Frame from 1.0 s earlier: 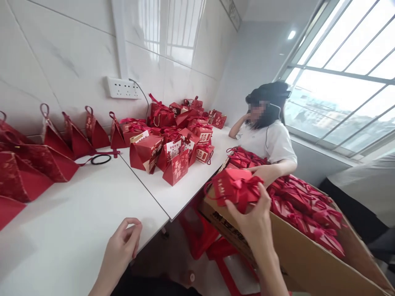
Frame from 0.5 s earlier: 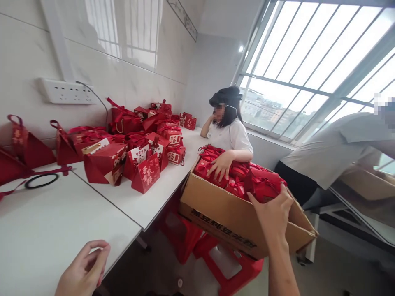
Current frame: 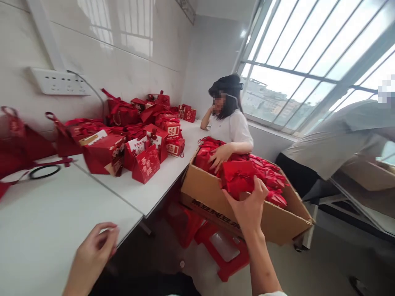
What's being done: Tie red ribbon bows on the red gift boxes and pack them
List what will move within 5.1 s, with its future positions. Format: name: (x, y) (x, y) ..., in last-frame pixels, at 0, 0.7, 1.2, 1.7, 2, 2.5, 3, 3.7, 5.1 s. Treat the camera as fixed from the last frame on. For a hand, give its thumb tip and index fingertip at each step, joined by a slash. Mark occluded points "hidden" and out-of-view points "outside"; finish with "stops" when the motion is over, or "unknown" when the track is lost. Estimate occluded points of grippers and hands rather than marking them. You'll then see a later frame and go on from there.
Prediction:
red gift box with ribbon bow: (239, 179) outside outside outside outside outside outside outside outside
left hand: (125, 229)/(118, 230) outside unknown
right hand: (226, 188)/(255, 174) (72, 273)/(89, 263) (55, 254)/(75, 254) (105, 196)/(111, 199) (24, 254)/(37, 251) outside/(49, 277) outside/(40, 284) outside/(38, 283) (0, 280)/(55, 268)

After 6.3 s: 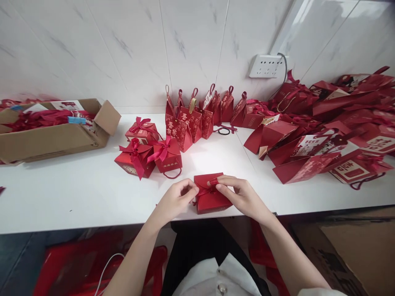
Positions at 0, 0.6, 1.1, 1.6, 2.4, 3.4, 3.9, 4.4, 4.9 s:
left hand: (199, 188)/(195, 193) (209, 181)/(209, 178) (208, 175)/(207, 182) (208, 176)/(207, 182) (199, 197)/(196, 190) (208, 171)/(206, 173) (203, 181)/(208, 184) (212, 188)/(208, 177) (208, 184)/(211, 185)
right hand: (216, 184)/(209, 191) (216, 181)/(209, 187) (216, 183)/(211, 190) (214, 182)/(212, 178) (211, 182)/(207, 182) (211, 184)/(207, 191) (213, 183)/(209, 185) (214, 182)/(212, 185) (217, 183)/(215, 187)

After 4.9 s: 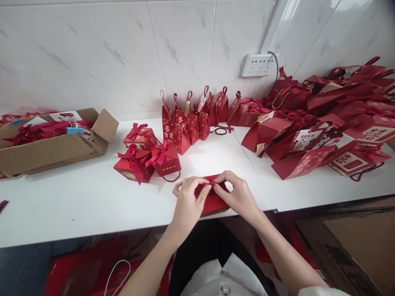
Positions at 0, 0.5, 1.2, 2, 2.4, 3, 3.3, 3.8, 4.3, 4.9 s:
left hand: (207, 185)/(209, 186) (209, 184)/(208, 185) (210, 184)/(206, 187) (210, 185)/(206, 188) (209, 185)/(206, 188) (202, 198)/(201, 202) (203, 201)/(204, 204) (203, 200)/(204, 204) (206, 201)/(207, 188) (207, 200)/(215, 184)
right hand: (215, 184)/(214, 187) (218, 181)/(214, 184) (219, 190)/(216, 190) (218, 187)/(216, 192) (221, 190)/(220, 195) (226, 191)/(227, 197) (224, 192)/(222, 194) (231, 181)/(230, 181) (222, 170)/(223, 177) (208, 169)/(209, 168)

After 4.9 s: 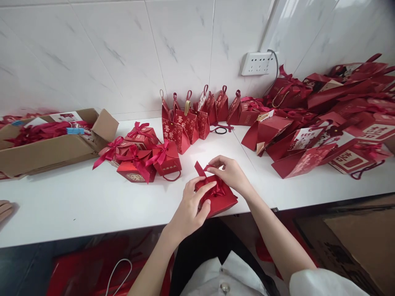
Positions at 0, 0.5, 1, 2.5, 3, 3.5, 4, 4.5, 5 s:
left hand: (207, 200)/(215, 183) (208, 199)/(214, 184) (208, 200)/(213, 183) (207, 198)/(204, 198) (207, 195)/(201, 208) (207, 195)/(197, 206) (205, 196)/(197, 205) (203, 197)/(195, 204) (202, 196)/(201, 196)
right hand: (208, 168)/(209, 167) (216, 168)/(219, 173) (220, 189)/(222, 193) (219, 188)/(220, 185) (220, 187)/(221, 184) (224, 188)/(226, 184) (226, 190)/(231, 186) (228, 190)/(235, 187) (230, 190)/(238, 188)

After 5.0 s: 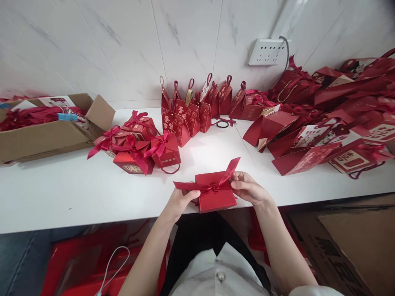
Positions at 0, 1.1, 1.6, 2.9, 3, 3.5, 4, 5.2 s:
red gift box with ribbon bow: (215, 192) (216, 192) (216, 192) (215, 194) (216, 194) (215, 194) (215, 196) (210, 184)
left hand: (200, 190)/(199, 190) (211, 169)/(209, 172) (216, 171)/(217, 169) (190, 167)/(185, 162) (187, 175)/(183, 184) (201, 190)/(192, 200) (201, 192)/(192, 202) (213, 161)/(218, 161)
right hand: (230, 185)/(238, 183) (218, 168)/(222, 173) (216, 165)/(218, 172) (226, 181)/(236, 195) (226, 182)/(237, 195) (227, 182)/(236, 196) (230, 184)/(238, 197) (228, 217)/(225, 226)

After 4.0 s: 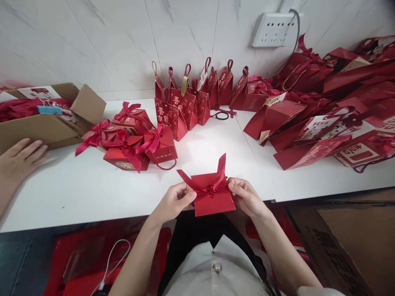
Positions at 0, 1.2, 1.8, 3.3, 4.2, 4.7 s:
red gift box with ribbon bow: (212, 194) (206, 183) (209, 182) (209, 183) (209, 181) (207, 179)
left hand: (198, 191)/(188, 200) (210, 157)/(216, 157) (207, 180)/(214, 178) (210, 181)/(216, 175) (215, 190)/(216, 166) (194, 174)/(186, 190)
right hand: (228, 182)/(237, 194) (226, 217)/(223, 226) (231, 177)/(235, 190) (215, 204)/(221, 216) (239, 167)/(235, 181) (215, 158)/(230, 173)

